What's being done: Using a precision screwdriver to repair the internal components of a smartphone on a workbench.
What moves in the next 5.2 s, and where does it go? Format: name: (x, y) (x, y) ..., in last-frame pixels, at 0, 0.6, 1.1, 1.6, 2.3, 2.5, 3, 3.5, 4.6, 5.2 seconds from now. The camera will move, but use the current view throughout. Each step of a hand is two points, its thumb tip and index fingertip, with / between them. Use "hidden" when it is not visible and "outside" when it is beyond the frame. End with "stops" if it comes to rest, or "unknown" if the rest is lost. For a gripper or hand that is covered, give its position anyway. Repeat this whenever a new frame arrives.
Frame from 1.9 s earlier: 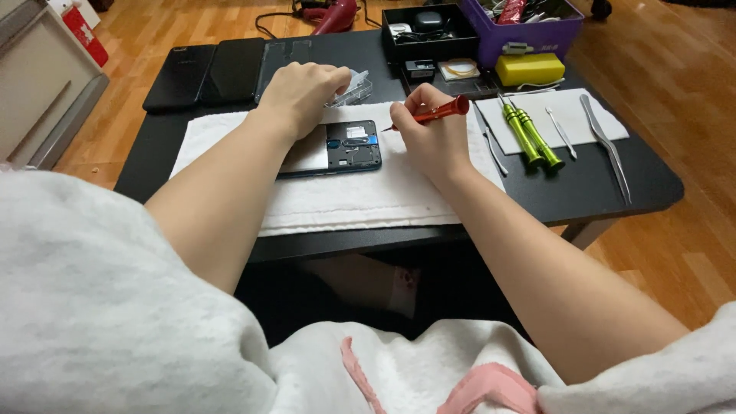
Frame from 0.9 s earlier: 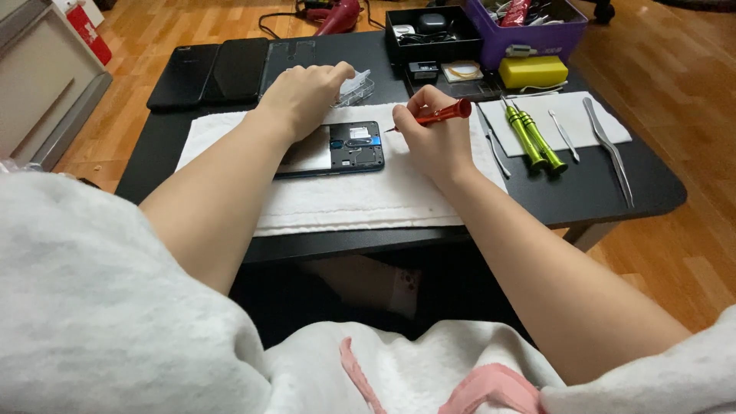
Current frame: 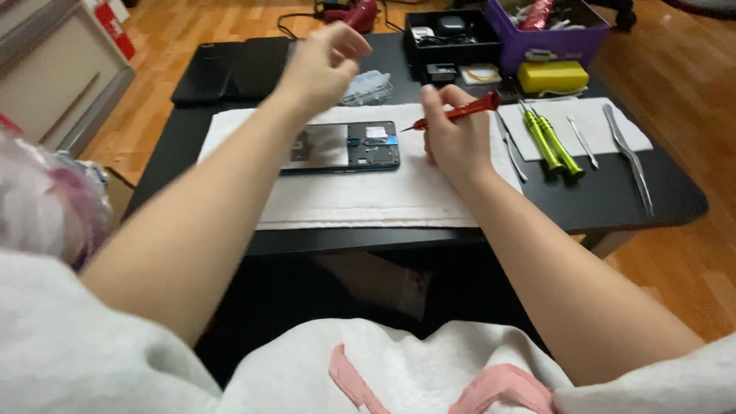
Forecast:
red precision screwdriver: (458, 112) (442, 96) (442, 96) (441, 98) (422, 71) (417, 71) (411, 80) (407, 79) (389, 67) (394, 67)
left hand: (352, 64)/(369, 54) (372, 127)/(376, 106) (375, 130)/(385, 116) (374, 133)/(383, 120) (367, 128)/(395, 111) (368, 133)/(395, 108) (366, 136)/(397, 104) (375, 135)/(393, 101) (375, 132)/(378, 129) (375, 131)/(378, 128)
right hand: (427, 86)/(430, 119) (402, 91)/(403, 110) (403, 93)/(401, 104) (397, 100)/(398, 106) (389, 98)/(399, 102) (384, 99)/(402, 103) (388, 108)/(396, 112) (388, 108)/(388, 101) (388, 93)/(389, 12) (394, 91)/(397, 18)

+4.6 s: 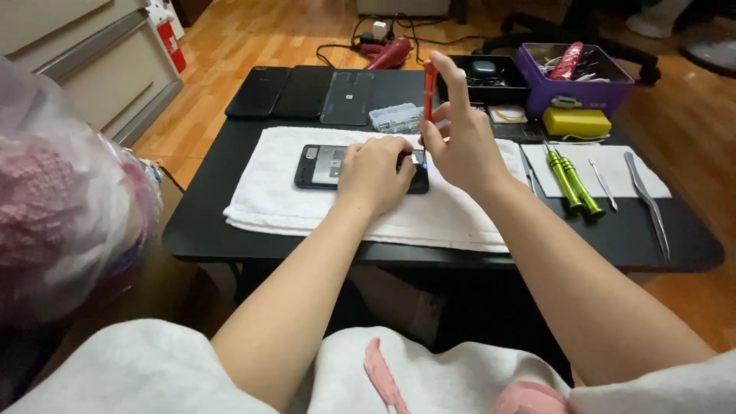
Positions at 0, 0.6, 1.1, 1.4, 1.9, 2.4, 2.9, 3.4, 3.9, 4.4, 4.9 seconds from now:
right hand: (426, 125)/(435, 57) (431, 124)/(442, 63) (417, 129)/(439, 63) (429, 129)/(441, 60) (423, 129)/(451, 56) (425, 127)/(437, 60) (435, 134)/(442, 61) (416, 127)/(428, 66) (424, 125)/(441, 58) stops

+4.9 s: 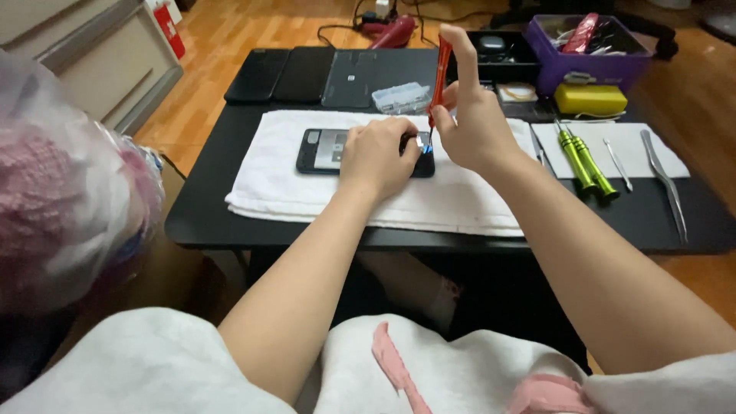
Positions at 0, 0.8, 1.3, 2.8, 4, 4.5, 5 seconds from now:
red precision screwdriver: (438, 87) (442, 88) (439, 89) (452, 89) (441, 88) (458, 91) (457, 91)
right hand: (441, 110)/(446, 31) (428, 108)/(448, 34) (439, 110)/(441, 33) (431, 112)/(464, 38) (436, 112)/(446, 33) (431, 115)/(453, 121) (426, 109)/(453, 130)

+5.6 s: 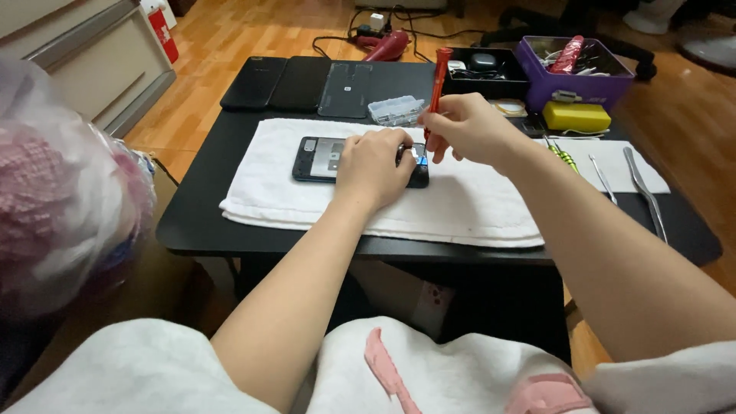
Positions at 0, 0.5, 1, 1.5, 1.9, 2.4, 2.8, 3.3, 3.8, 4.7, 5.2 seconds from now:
red precision screwdriver: (436, 97) (441, 100) (450, 103) (444, 100) (437, 103) (507, 134) (502, 136) stops
left hand: (410, 152)/(411, 148) (408, 152)/(410, 147) (409, 152)/(411, 149) (410, 151)/(411, 147) (409, 152)/(411, 148) (381, 127)/(383, 118) (380, 128)/(380, 125) (375, 120)/(382, 118) (369, 120)/(374, 117) (374, 116)/(373, 121) (363, 120)/(368, 125)
right hand: (424, 120)/(419, 124) (421, 127)/(432, 135) (414, 115)/(447, 142) (428, 115)/(424, 134) (415, 118)/(423, 134) (473, 132)/(472, 155) (465, 137)/(462, 158) (465, 140)/(460, 156) (465, 143)/(461, 155) (467, 139)/(463, 159) (467, 140)/(464, 162)

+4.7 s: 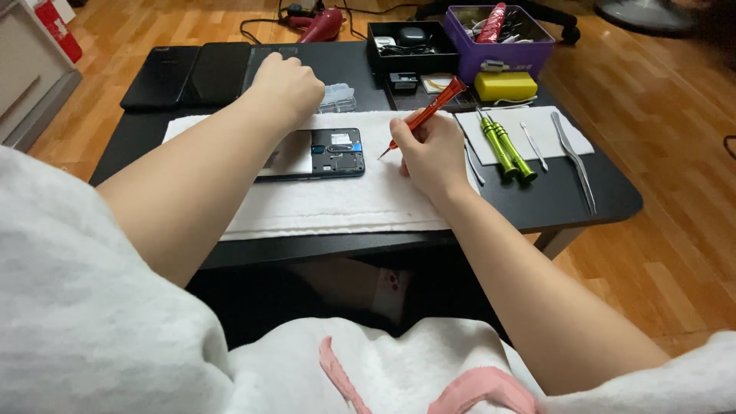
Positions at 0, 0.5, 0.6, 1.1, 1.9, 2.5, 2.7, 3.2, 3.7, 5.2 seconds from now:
red precision screwdriver: (424, 115) (425, 115) (425, 115) (425, 114) (423, 116) (424, 115) (426, 109) (424, 111) (432, 108) (404, 99)
small clear plastic screw box: (333, 98) (333, 99) (332, 99) (333, 98) (331, 94) (328, 96) (319, 94) stops
left hand: (302, 104)/(302, 109) (291, 108)/(298, 114) (290, 106)/(297, 114) (295, 105)/(305, 99) (281, 95)/(292, 101) (290, 98)/(299, 105) (278, 94)/(296, 90) (316, 111)/(322, 113) (325, 119)/(334, 122) (307, 129)/(310, 125)
right hand: (395, 120)/(394, 141) (395, 122)/(395, 144) (395, 121)/(395, 142) (394, 121)/(394, 143) (395, 121)/(394, 141) (395, 121)/(395, 144) (396, 104)/(395, 134) (392, 110)/(391, 141) (400, 104)/(397, 119) (395, 108)/(387, 89)

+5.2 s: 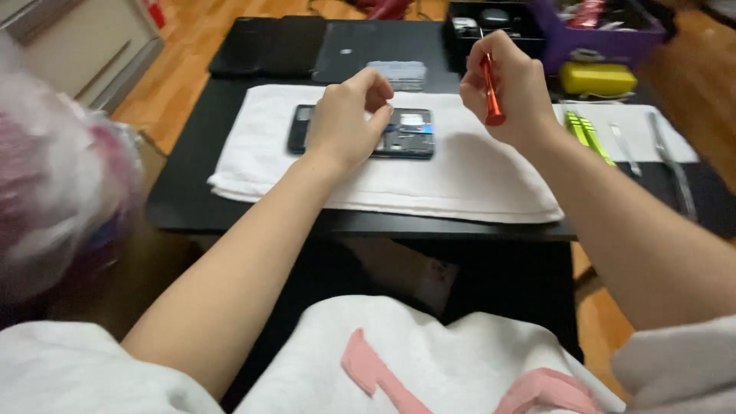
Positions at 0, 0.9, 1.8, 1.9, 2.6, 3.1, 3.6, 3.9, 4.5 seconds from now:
red precision screwdriver: (490, 84) (392, 81) (390, 79) (417, 71) (522, 96) (485, 84) (479, 78) (473, 74) (467, 63)
left hand: (386, 108)/(389, 104) (361, 48)/(367, 39) (370, 45)/(366, 36) (371, 32)/(365, 16) (421, 130)/(423, 109) (421, 131)/(434, 99) (423, 131)/(435, 103) (420, 135)/(429, 104) (431, 135)/(441, 84)
right hand: (478, 94)/(474, 73) (406, 77)/(374, 64) (395, 66)/(383, 56) (424, 55)/(412, 43) (497, 82)/(466, 109) (453, 90)/(450, 104) (441, 91)/(438, 100) (437, 92)/(437, 104) (442, 88)/(442, 97)

